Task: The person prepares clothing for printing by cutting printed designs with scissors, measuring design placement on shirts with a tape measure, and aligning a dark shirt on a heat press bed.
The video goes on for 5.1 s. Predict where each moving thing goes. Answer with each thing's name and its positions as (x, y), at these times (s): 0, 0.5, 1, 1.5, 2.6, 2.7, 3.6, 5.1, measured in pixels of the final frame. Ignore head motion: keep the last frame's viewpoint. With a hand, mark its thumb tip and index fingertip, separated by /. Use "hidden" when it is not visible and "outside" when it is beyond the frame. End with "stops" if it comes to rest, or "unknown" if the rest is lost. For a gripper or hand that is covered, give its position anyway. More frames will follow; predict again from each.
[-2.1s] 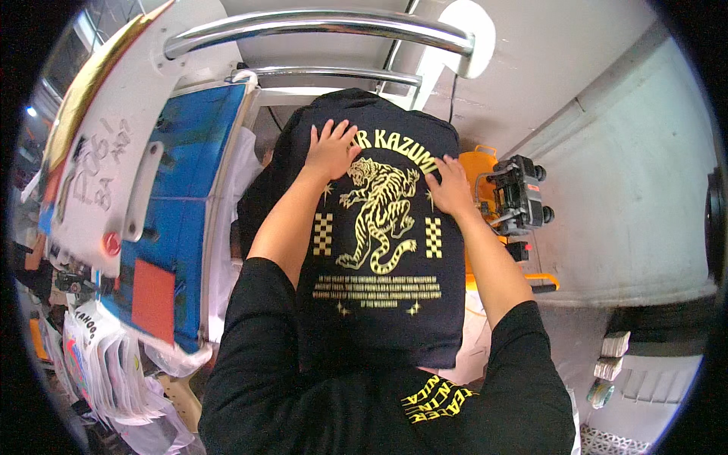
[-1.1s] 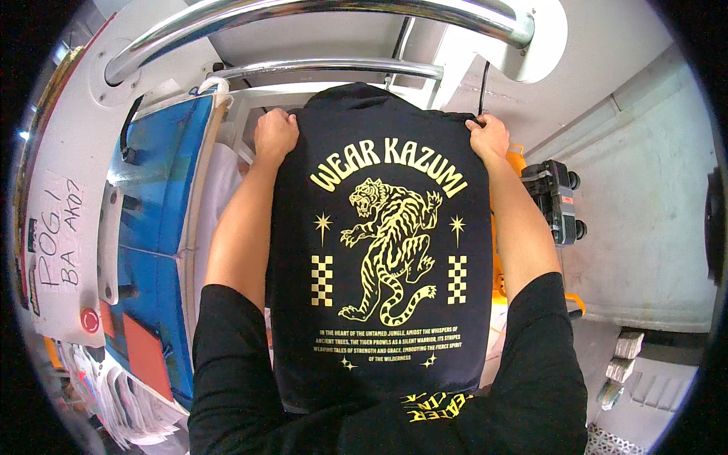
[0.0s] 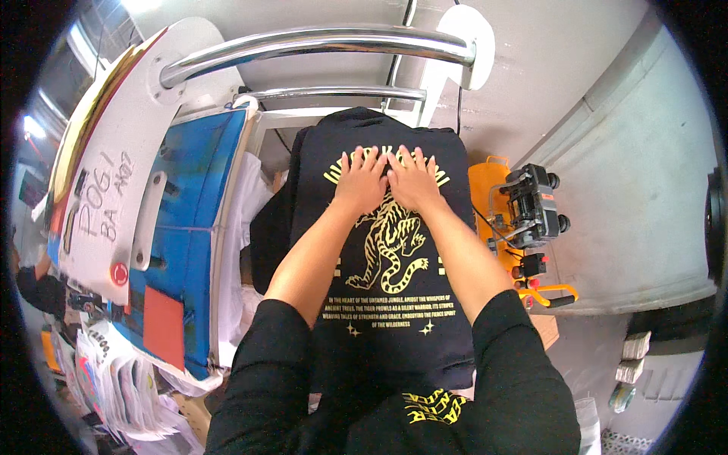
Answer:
black hoodie with yellow tiger print: (384, 239) (381, 227) (380, 224) (394, 230) (389, 223) (378, 225) (398, 211) (369, 236)
left hand: (384, 177)/(381, 154) (302, 335)/(283, 319) (283, 336)/(280, 325) (352, 364)/(349, 342) (312, 338)/(301, 319) (276, 332)/(262, 330) (299, 325)/(306, 315) (123, 312)/(110, 302)
right hand: (392, 173)/(394, 153) (454, 335)/(481, 317) (470, 337)/(475, 326) (388, 364)/(409, 336) (352, 354)/(351, 320) (349, 359)/(346, 326) (361, 348)/(360, 318) (417, 290)/(440, 268)

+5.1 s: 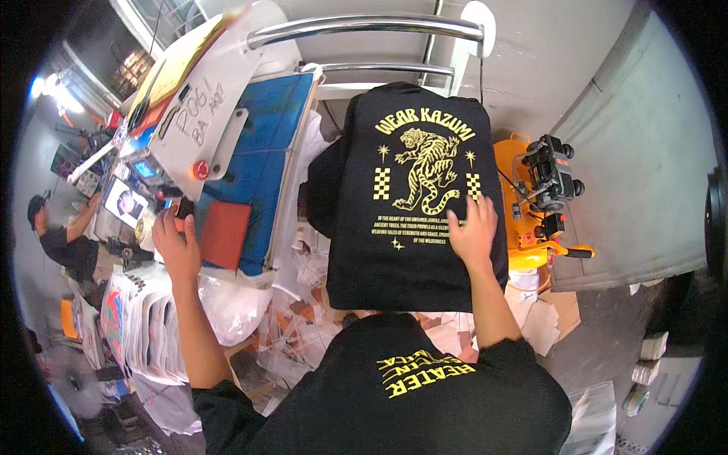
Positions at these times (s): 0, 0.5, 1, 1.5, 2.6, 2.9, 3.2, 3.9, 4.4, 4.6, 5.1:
sliding heat press head with blue platen: (222, 148) (222, 142) (220, 144) (231, 146) (415, 147) (426, 157) (430, 164) (300, 186) stops
white T-shirt with colorful print: hidden hidden hidden hidden (236, 197) (254, 188) (262, 186) (201, 195) (140, 453) hidden outside
left hand: (187, 218)/(174, 211) (196, 224)/(172, 213) (190, 223)/(170, 209) (200, 210)/(176, 201) (202, 279)/(198, 272) (186, 243)/(194, 238) (191, 248)/(205, 245) (112, 249)/(120, 235) outside unknown
right hand: (453, 222)/(472, 205) (410, 120)/(424, 107) (419, 117)/(425, 103) (464, 276)/(484, 250) (501, 170)/(538, 171) (524, 172)/(552, 171) (534, 182)/(556, 180) (303, 135)/(303, 123) (51, 349)/(59, 351) unknown

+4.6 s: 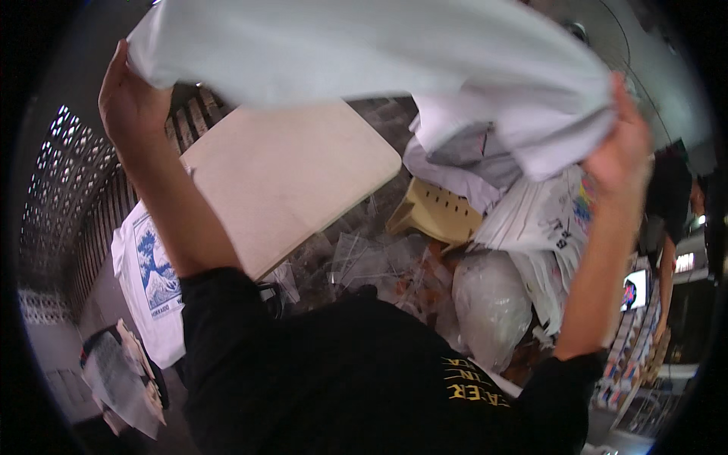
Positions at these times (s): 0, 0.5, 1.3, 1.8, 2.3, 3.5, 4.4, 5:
white T-shirt with colorful print: (387, 57) (310, 139) (310, 139) (310, 139) (310, 139) (310, 139) hidden hidden
colorful floral transfer sheet: (582, 205) (582, 205) (592, 244) (591, 219) (579, 231) (581, 248) (594, 242) (594, 242)
plain black T-shirt: hidden hidden hidden (612, 280) (594, 282) (667, 319) (587, 424) (529, 444)
left hand: (132, 55)/(153, 32) (239, 196)/(222, 190) (582, 279)/(599, 273) (617, 265)/(618, 260) (629, 235)/(623, 231) (606, 266)/(611, 257) (584, 418)/(590, 422) (553, 423)/(564, 423)
right hand: (618, 86)/(587, 73) (417, 198)/(425, 197) (475, 345)/(476, 345) (586, 343)/(584, 341) (613, 265)/(613, 266) (686, 325)/(684, 325) outside outside

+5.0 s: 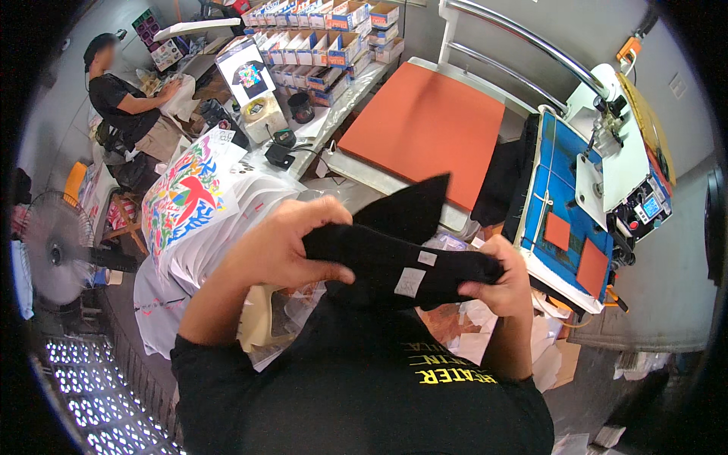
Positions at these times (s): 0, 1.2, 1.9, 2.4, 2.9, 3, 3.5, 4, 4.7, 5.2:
plain black T-shirt: (398, 256) (434, 76) (427, 138) (432, 133) (430, 140) (429, 144) (425, 142) (427, 147) (429, 141) (432, 127)
left hand: (341, 260)/(338, 237) (357, 25)/(348, 27) (392, 59)/(389, 62) (437, 87)/(442, 78) (368, 117)/(361, 121) (353, 131)/(346, 148) (325, 146)/(327, 149) (331, 149)/(332, 159) (406, 62)/(397, 66) (448, 84)/(448, 81)
right hand: (458, 285)/(481, 273) (582, 124)/(590, 137) (523, 117)/(525, 124) (462, 94)/(476, 93) (484, 190)/(485, 196) (482, 219)/(471, 220) (484, 245)/(480, 247) (477, 242)/(472, 251) (508, 111)/(514, 118) (458, 90)/(464, 90)

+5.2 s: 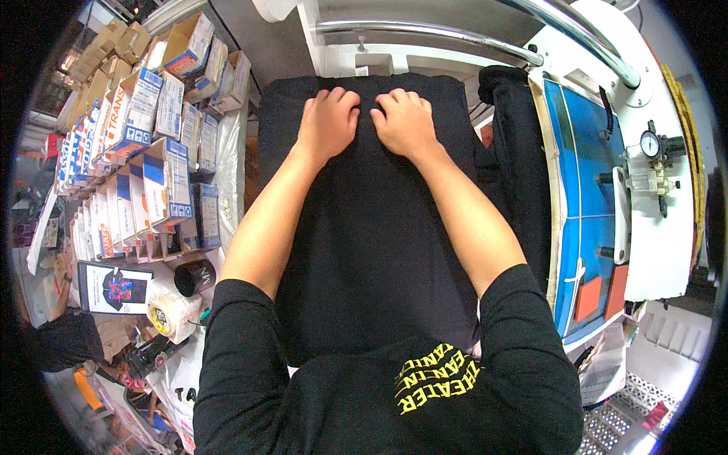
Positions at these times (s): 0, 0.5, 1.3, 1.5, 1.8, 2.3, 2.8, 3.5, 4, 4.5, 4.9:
colorful floral transfer sheet: (206, 442) (206, 442) (206, 442) (206, 442) (206, 442) (206, 442) (206, 442) (206, 442) (206, 442) outside outside
plain black T-shirt: (370, 216) (364, 208) (375, 211) (377, 205) (369, 207) (373, 211) (371, 232) (375, 218) (353, 133) stops
left hand: (352, 110)/(349, 103) (262, 124)/(277, 127) (248, 120)/(252, 128) (252, 124)/(252, 131) (249, 126)/(252, 133) (268, 259)/(280, 259) (259, 307)/(265, 304) (249, 302)/(260, 298) (258, 384)/(247, 381) (234, 436)/(205, 442) (220, 454)/outside
right hand: (375, 112)/(383, 102) (464, 120)/(452, 122) (491, 117)/(493, 122) (479, 121)/(482, 126) (473, 121)/(476, 126) (477, 258)/(465, 257) (491, 297)/(485, 292) (490, 292)/(481, 292) (420, 276)/(422, 268) (219, 439)/(217, 432) (206, 434)/(204, 427)

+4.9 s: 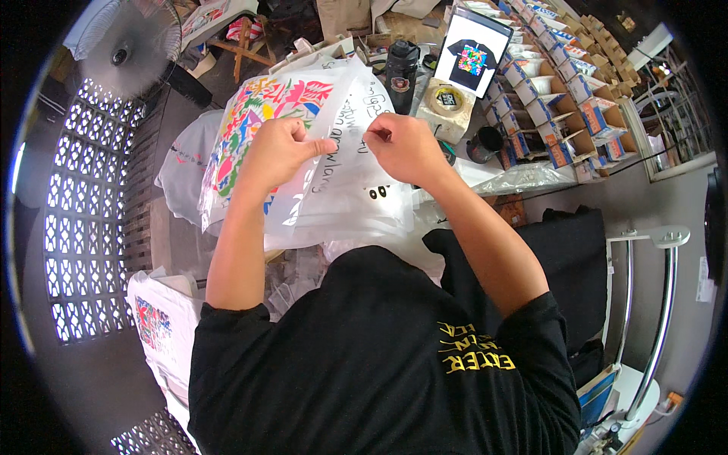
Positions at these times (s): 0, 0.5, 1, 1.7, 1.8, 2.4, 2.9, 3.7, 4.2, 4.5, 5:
colorful floral transfer sheet: (264, 142) (249, 124) (253, 118) (406, 169) stops
"mind over chaos" transfer film: hidden (311, 114) (323, 93) (553, 269) (553, 283) (564, 384) (531, 298) (604, 307) (609, 321) stops
black-handled scissors: hidden hidden hidden hidden hidden hidden outside (522, 373) (548, 355) stops
left hand: (327, 144)/(299, 152) (227, 94)/(245, 94) (228, 86)/(245, 94) (525, 206)/(531, 247) (532, 216)/(535, 252) (544, 310)/(521, 323) (527, 267)/(527, 267) (602, 274)/(602, 274) (614, 285)/(614, 281) (612, 282)/(612, 279) (608, 286)/(607, 281)
right hand: (371, 135)/(375, 132) (333, 116)/(352, 106) (338, 72)/(347, 70) (557, 328)/(560, 321) (550, 345)/(552, 337) (525, 398)/(537, 394) outside (497, 379)/(516, 371) (523, 354)/(544, 347) (523, 352)/(544, 346) (529, 348)/(544, 345)

